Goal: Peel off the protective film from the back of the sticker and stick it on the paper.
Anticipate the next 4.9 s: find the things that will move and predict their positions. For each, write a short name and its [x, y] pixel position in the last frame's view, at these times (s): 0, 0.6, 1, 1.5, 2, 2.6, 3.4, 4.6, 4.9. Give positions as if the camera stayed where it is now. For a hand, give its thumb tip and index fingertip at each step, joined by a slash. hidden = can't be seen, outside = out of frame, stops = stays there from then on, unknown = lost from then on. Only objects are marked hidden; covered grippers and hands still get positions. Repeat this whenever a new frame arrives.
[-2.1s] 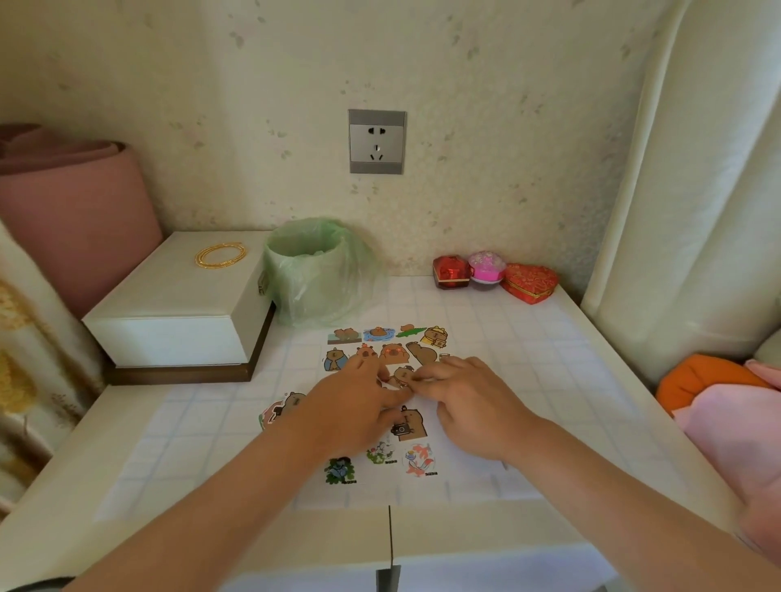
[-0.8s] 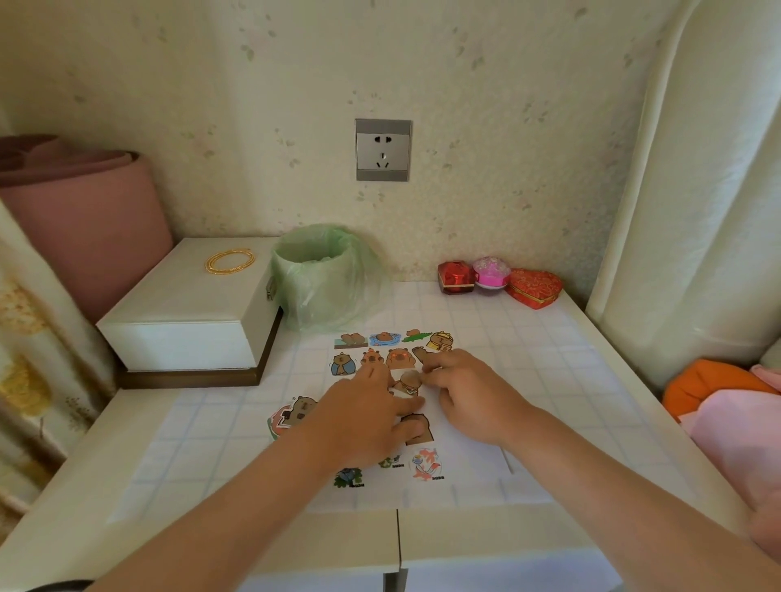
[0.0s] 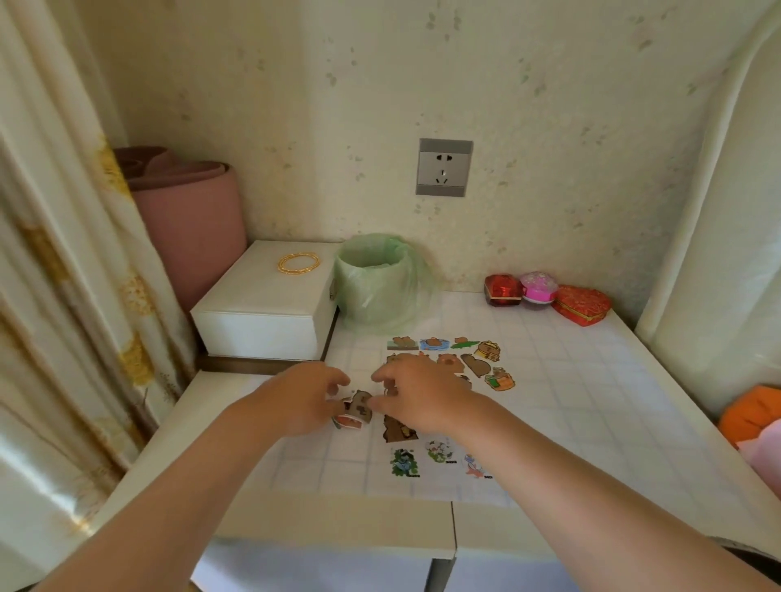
grey-brown capybara sticker: [360, 406] [374, 378] [376, 364] [405, 329] [460, 345] [465, 357] [453, 354] stops
left hand: [350, 401]/[352, 377] [337, 403]/[334, 399] [340, 371]/[346, 367] [399, 325]/[394, 328] [454, 328]/[453, 330] [468, 334]/[467, 343] [463, 334]/[461, 335] [465, 341]/[464, 340] [463, 334]/[462, 332]
right hand: [367, 398]/[371, 373] [373, 393]/[373, 382] [369, 383]/[374, 375] [415, 327]/[412, 328] [474, 332]/[471, 335] [478, 336]/[474, 345] [469, 330]/[464, 344] [474, 333]/[468, 351] [474, 326]/[473, 350]

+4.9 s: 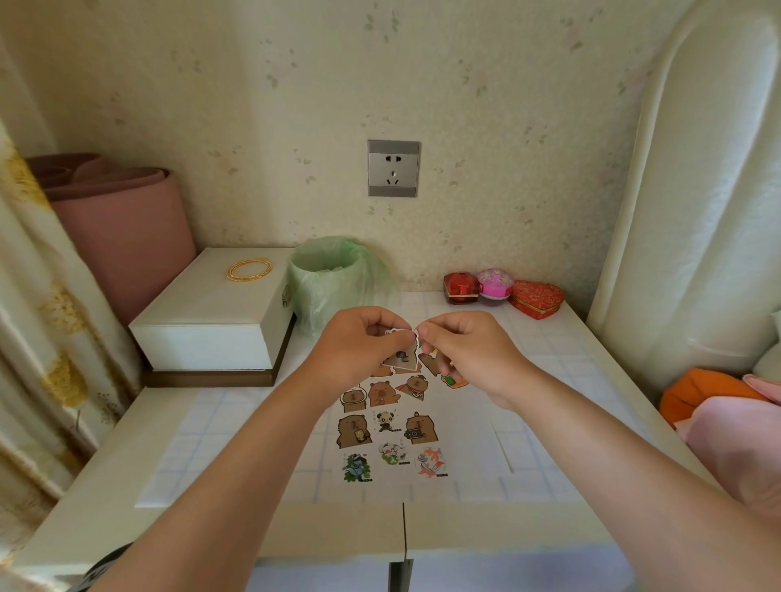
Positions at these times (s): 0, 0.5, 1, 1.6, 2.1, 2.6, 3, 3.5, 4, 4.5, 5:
grey-brown capybara sticker: [403, 353] [403, 354] [401, 354] [396, 352] [375, 349] [354, 356] [342, 342] [327, 334] [312, 322] [302, 317] [280, 323]
white sticker backing film: hidden hidden hidden hidden hidden hidden hidden hidden [319, 321] [306, 314] [284, 314]
left hand: [411, 334]/[411, 333] [411, 338]/[411, 337] [413, 340]/[413, 337] [408, 337]/[409, 335] [386, 335]/[387, 333] [365, 341]/[365, 338] [351, 327]/[330, 326] [328, 318]/[335, 329] [300, 324]/[308, 330] [291, 322]/[298, 329] [268, 320]/[276, 328]
right hand: [422, 326]/[420, 350] [421, 330]/[419, 351] [423, 329]/[419, 345] [418, 327]/[410, 342] [397, 324]/[390, 334] [376, 330]/[374, 354] [361, 319]/[352, 335] [334, 316]/[327, 325] [330, 313]/[320, 326] [307, 308]/[306, 322] [289, 313]/[283, 326]

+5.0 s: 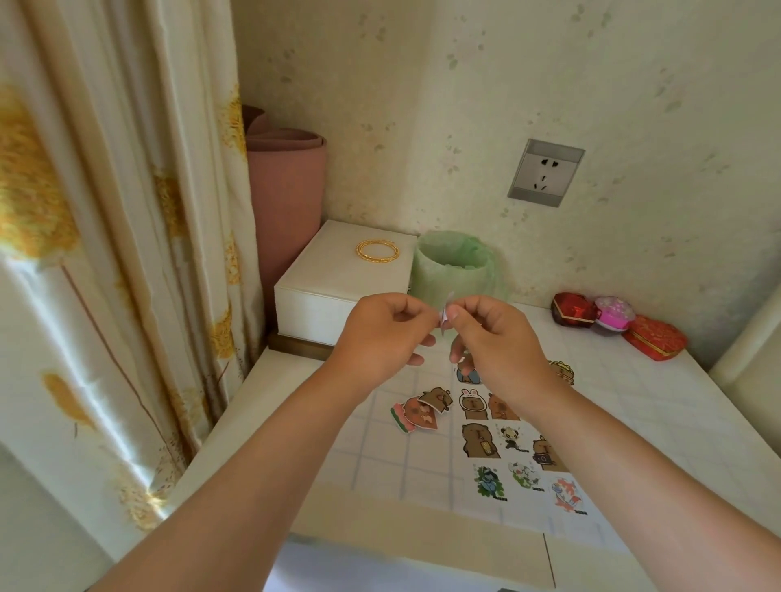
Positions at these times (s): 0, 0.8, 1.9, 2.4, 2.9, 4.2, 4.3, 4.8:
grey-brown capybara sticker: [442, 317] [403, 292] [540, 343] [576, 365] [593, 382] [566, 430] stops
white sticker backing film: [448, 309] [450, 259] hidden hidden hidden hidden hidden hidden
left hand: [432, 311]/[437, 321] [379, 284]/[384, 293] [527, 331]/[531, 367] [563, 363]/[560, 368] [571, 371]/[578, 371] [535, 404]/[542, 402] [536, 407]/[542, 404] [538, 410]/[540, 402]
right hand: [453, 308]/[443, 320] [453, 242]/[448, 243] [544, 345]/[550, 346] [583, 370]/[579, 369] [612, 369]/[604, 365] [569, 411]/[574, 420] [567, 410]/[571, 417] [565, 408]/[566, 413]

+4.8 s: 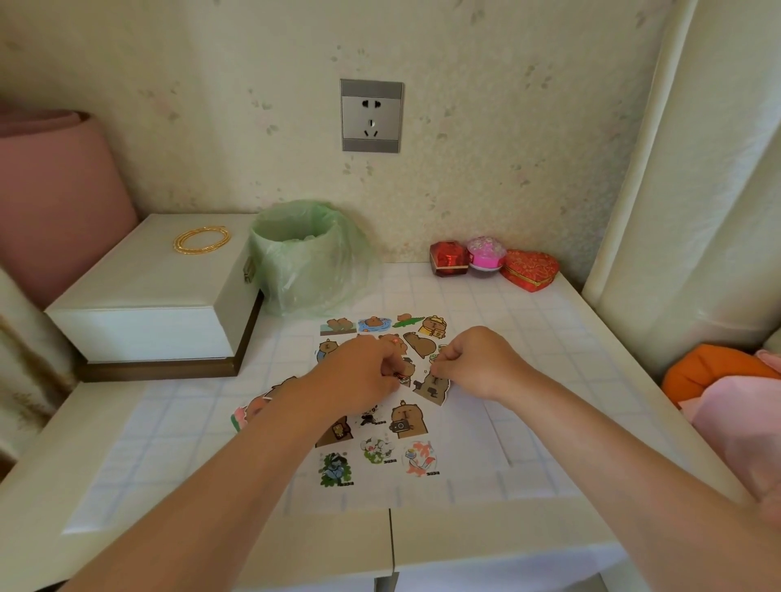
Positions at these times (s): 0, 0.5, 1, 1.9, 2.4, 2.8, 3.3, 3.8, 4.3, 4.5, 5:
left hand: [399, 375]/[405, 366] [414, 391]/[437, 384] [420, 389]/[433, 382] [426, 426]/[433, 399] [451, 442]/[448, 392] [435, 409]/[420, 429] [451, 428]/[443, 370] [440, 418]/[426, 367] [442, 427]/[423, 369] [436, 426]/[421, 368] [440, 428]/[417, 366]
right hand: [431, 365]/[436, 369] [433, 368]/[442, 374] [468, 348]/[461, 366] [479, 388]/[442, 379] [471, 397]/[446, 379] [475, 409]/[441, 401] [483, 406]/[460, 400] [459, 408]/[440, 374] [447, 426]/[430, 376] [453, 418]/[433, 379] [464, 412]/[441, 414]

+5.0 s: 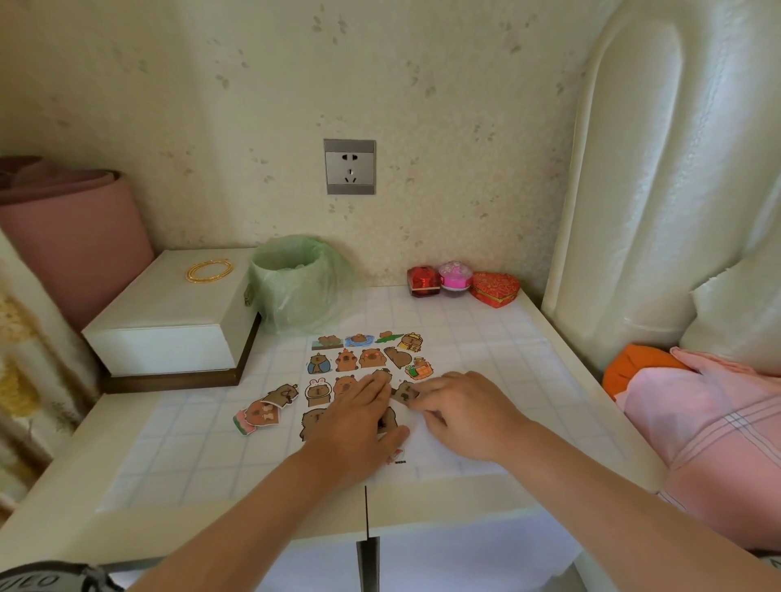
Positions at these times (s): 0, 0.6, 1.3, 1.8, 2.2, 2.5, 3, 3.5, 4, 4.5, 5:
brown capybara sticker with white border: [281, 395] [281, 395] [279, 387] [266, 360] [271, 354] [283, 351] [301, 340] [310, 327] [316, 320] stops
left hand: [409, 420]/[391, 371] [266, 376]/[279, 371] [267, 399]/[271, 379] [251, 360]/[255, 359] [263, 353]/[260, 349] [285, 344]/[280, 338] [311, 344]/[304, 337] [321, 327]/[320, 324] [328, 319]/[326, 322] [327, 326]/[326, 324] [326, 328]/[324, 324]
right hand: [428, 406]/[411, 410] [316, 386]/[304, 376] [270, 399]/[275, 379] [274, 351]/[272, 348] [279, 345]/[279, 344] [291, 345]/[292, 344] [319, 344]/[318, 347] [325, 330]/[323, 340] [336, 321]/[333, 332] [342, 331]/[340, 340] [341, 329]/[336, 341]

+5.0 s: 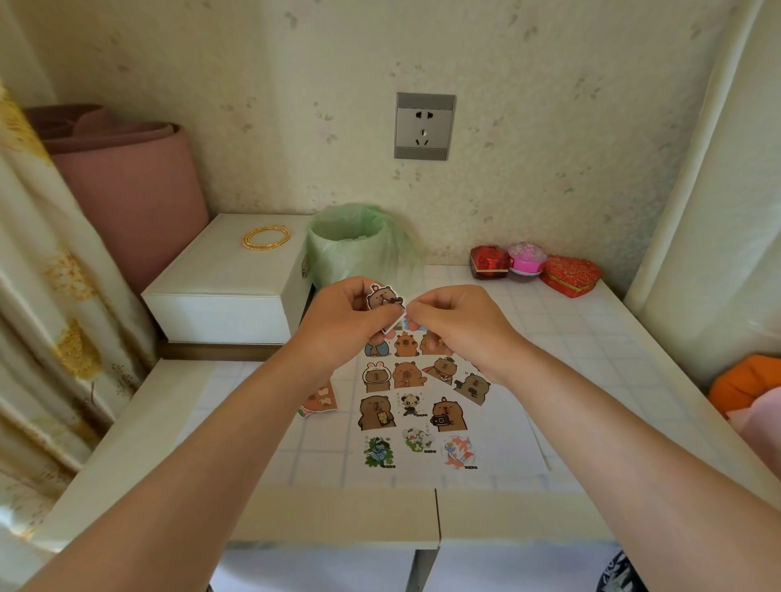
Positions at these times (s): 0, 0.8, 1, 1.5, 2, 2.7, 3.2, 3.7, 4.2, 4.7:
brown capybara sticker with white border: [386, 305] [385, 302] [394, 307] [378, 295] [334, 286] [276, 264] [345, 277] [450, 319] [483, 362] [506, 369]
white sticker backing film: hidden hidden hidden [384, 296] [348, 285] [343, 221] hidden hidden hidden hidden
left hand: [397, 309]/[394, 304] [395, 300]/[378, 284] [395, 300]/[397, 303] [378, 291]/[372, 301] [315, 288]/[316, 296] [259, 275]/[260, 282] [330, 281]/[321, 289] [433, 319]/[428, 313] [464, 348]/[468, 355] [491, 364]/[494, 362]
right hand: [413, 311]/[407, 325] [409, 300]/[401, 311] [404, 298]/[395, 310] [381, 283]/[385, 301] [357, 281]/[351, 290] [354, 224]/[353, 220] [361, 255]/[362, 289] [468, 316]/[468, 328] [497, 345]/[499, 361] [525, 349]/[515, 359]

